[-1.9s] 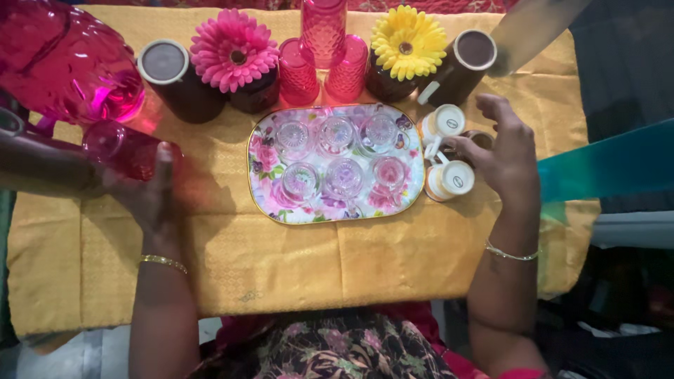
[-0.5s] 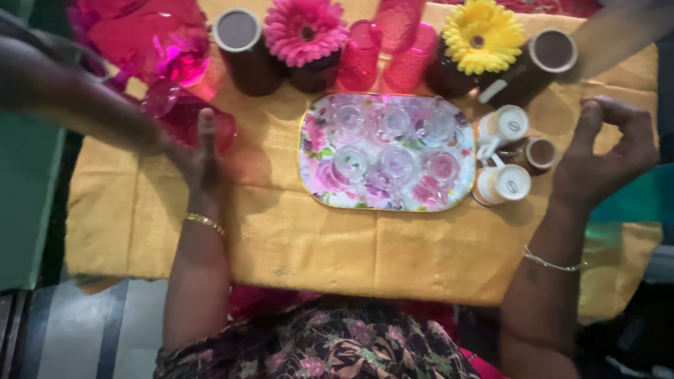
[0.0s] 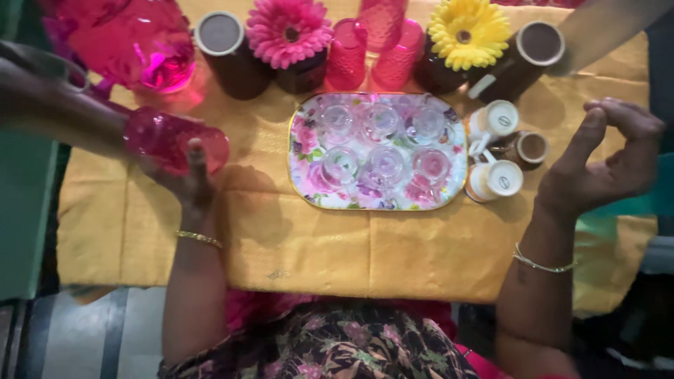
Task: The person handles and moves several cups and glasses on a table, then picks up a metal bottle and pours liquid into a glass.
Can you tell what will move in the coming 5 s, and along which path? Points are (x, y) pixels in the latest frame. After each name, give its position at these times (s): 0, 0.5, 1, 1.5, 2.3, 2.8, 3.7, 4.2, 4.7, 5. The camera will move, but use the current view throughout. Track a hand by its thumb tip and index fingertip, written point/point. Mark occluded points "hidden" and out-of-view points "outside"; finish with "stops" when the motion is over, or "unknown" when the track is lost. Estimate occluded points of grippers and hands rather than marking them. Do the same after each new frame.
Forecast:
pink textured plastic glass: (175, 141) (252, 158) (380, 189) (207, 133) (176, 120) (165, 111) (176, 115) (185, 109) (205, 112) (200, 112)
white cup with orange band: (495, 180) (495, 180) (495, 180) (486, 181) (460, 173) (252, 135) (263, 123) stops
left hand: (196, 143)/(140, 137) (284, 156)/(246, 134) (366, 178)/(390, 165) (249, 132)/(203, 102) (206, 122)/(182, 112) (195, 114)/(158, 100) (205, 119)/(174, 106) (176, 125)/(208, 103) (192, 120)/(225, 105) (185, 118)/(222, 104)
right hand: (595, 107)/(595, 110) (400, 184)/(417, 173) (386, 220)/(409, 210) (484, 174)/(506, 143) (465, 197)/(476, 146) (249, 147)/(252, 109) (439, 100)/(466, 68) (487, 139)/(498, 97) (488, 139)/(488, 95) (490, 140)/(487, 106)

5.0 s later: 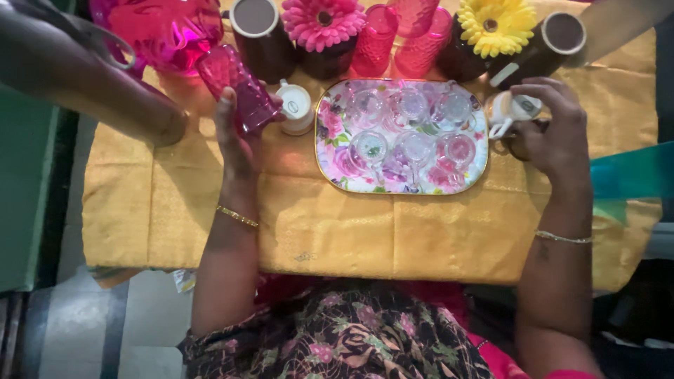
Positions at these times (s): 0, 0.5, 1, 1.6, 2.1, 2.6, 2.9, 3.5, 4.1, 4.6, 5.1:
pink textured plastic glass: (236, 88) (212, 83) (208, 79) (221, 78) (220, 78) (211, 81) (200, 77) (198, 72) (205, 72) (217, 76) (211, 79)
white cup with orange band: (515, 108) (409, 111) (291, 156) (298, 150) stops
small brown ribbed mug: (523, 142) (523, 142) (523, 142) (523, 142) (546, 134) (537, 133) (549, 107) (282, 112) (286, 109) (392, 78) (545, 132)
left hand: (223, 93)/(256, 82) (200, 91)/(231, 78) (197, 86)/(232, 76) (210, 88)/(240, 80) (212, 89)/(234, 75) (203, 88)/(232, 76) (206, 76)/(214, 68) (205, 72)/(218, 66) (211, 73)/(221, 69) (222, 74)/(226, 68) (219, 77)/(217, 74)
right hand: (517, 125)/(517, 90) (415, 145)/(430, 100) (288, 169)/(278, 138) (500, 117)/(522, 93) (532, 146)/(575, 113) (543, 140)/(564, 128) (543, 124)/(579, 95) (291, 124)/(283, 74) (286, 136)/(280, 75) (371, 107)/(391, 53) (523, 140)/(558, 116)

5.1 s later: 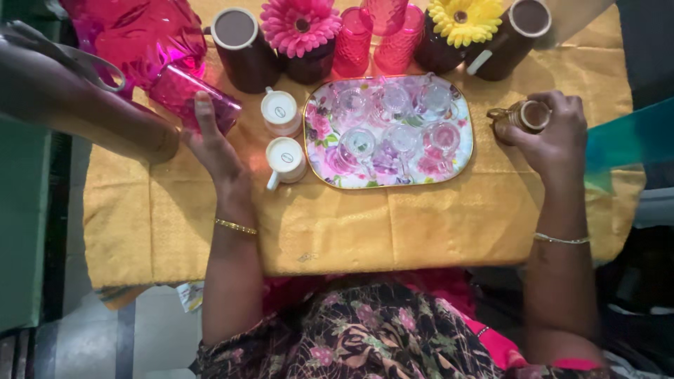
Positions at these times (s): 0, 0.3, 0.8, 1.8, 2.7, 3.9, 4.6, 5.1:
pink textured plastic glass: (194, 100) (194, 99) (196, 99) (188, 97) (185, 98) (175, 98) (177, 101) (185, 100)
white cup with orange band: (280, 113) (280, 113) (280, 113) (274, 116) (264, 112) (270, 110) stops
white cup with orange band: (286, 159) (286, 159) (286, 159) (286, 159) (286, 159) (279, 185) (260, 160) (267, 158)
small brown ribbed mug: (521, 121) (514, 120) (509, 120) (506, 122) stops
left hand: (201, 98)/(200, 95) (200, 97)/(197, 96) (203, 96)/(205, 90) (193, 94)/(201, 89) (190, 98)/(195, 90) (179, 97)/(184, 88) (180, 97)/(187, 90) (187, 97)/(190, 94)
right hand: (502, 131)/(533, 105) (490, 131)/(525, 101) (485, 133)/(525, 90) (280, 123)/(259, 96) (240, 124)/(272, 92) (259, 183)/(288, 162) (245, 178)/(260, 134) (436, 108)/(470, 75)

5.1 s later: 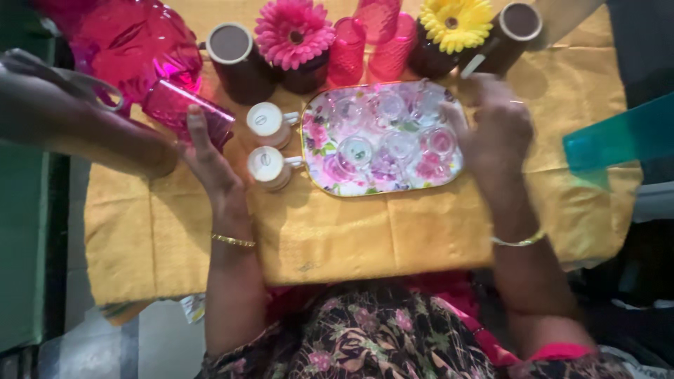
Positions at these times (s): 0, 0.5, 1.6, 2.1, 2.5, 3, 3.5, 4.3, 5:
pink textured plastic glass: (190, 114) (187, 112) (166, 117) (305, 157) (545, 81) (504, 103) (528, 97) (524, 101) (506, 97)
small brown ribbed mug: (498, 128) (497, 130) (248, 130) (263, 130) stops
left hand: (192, 111)/(193, 108) (201, 106)/(169, 100) (200, 112)/(144, 110) (341, 177)/(279, 123) (439, 167)/(437, 116) (445, 216)/(460, 200) (439, 207)/(456, 189) (443, 202)/(459, 188) (442, 205)/(460, 194)
right hand: (432, 114)/(463, 82) (476, 145)/(504, 109) (251, 165)/(225, 90) (318, 184)/(322, 130) (499, 103)/(584, 58) (477, 121)/(524, 75) (500, 115)/(551, 79) (491, 110)/(565, 80) (477, 121)/(559, 73)

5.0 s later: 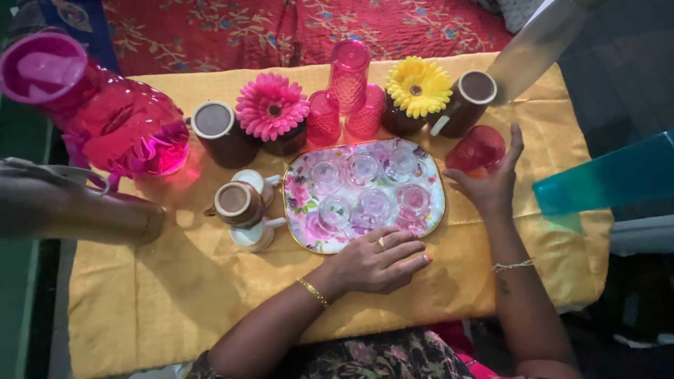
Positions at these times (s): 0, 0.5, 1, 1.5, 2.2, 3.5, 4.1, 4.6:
pink textured plastic glass: (349, 76) (349, 76) (420, 68) (542, 206) (482, 197) stops
steel bottle with loop strap: (61, 205) (61, 205) (61, 205) (61, 205) (61, 205) (61, 205) outside (25, 196)
left hand: (413, 266)/(426, 257) (413, 266)/(427, 273) (405, 267)/(422, 267) (361, 228)/(360, 228) (339, 207)/(333, 207) (327, 200)/(324, 195) (77, 231)/outside (55, 256)/outside
right hand: (445, 173)/(516, 127) (408, 117)/(470, 57) (445, 71)/(483, 45) (538, 227)/(540, 204) (484, 215)/(511, 189) (464, 198)/(522, 169) (473, 194)/(526, 168) (83, 195)/(83, 161)

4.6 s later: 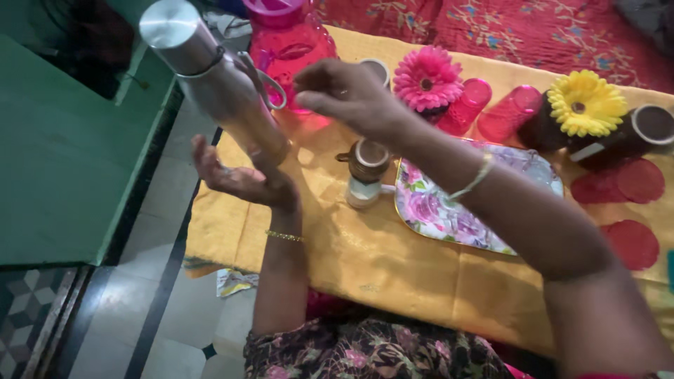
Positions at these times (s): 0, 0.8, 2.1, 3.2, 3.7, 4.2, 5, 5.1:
steel bottle with loop strap: (224, 95) (217, 120) (629, 295) (637, 294) (651, 315) (650, 317) (671, 324) (654, 321)
left hand: (254, 145)/(214, 145) (275, 128)/(211, 138) outside (665, 283)/outside outside outside outside outside
right hand: (301, 102)/(300, 77) (389, 214)/(405, 156) (555, 322)/(591, 276) (581, 311)/(672, 280) (569, 324)/(645, 288) (574, 337)/(642, 285) (572, 339)/(637, 288) (568, 336)/(635, 288)

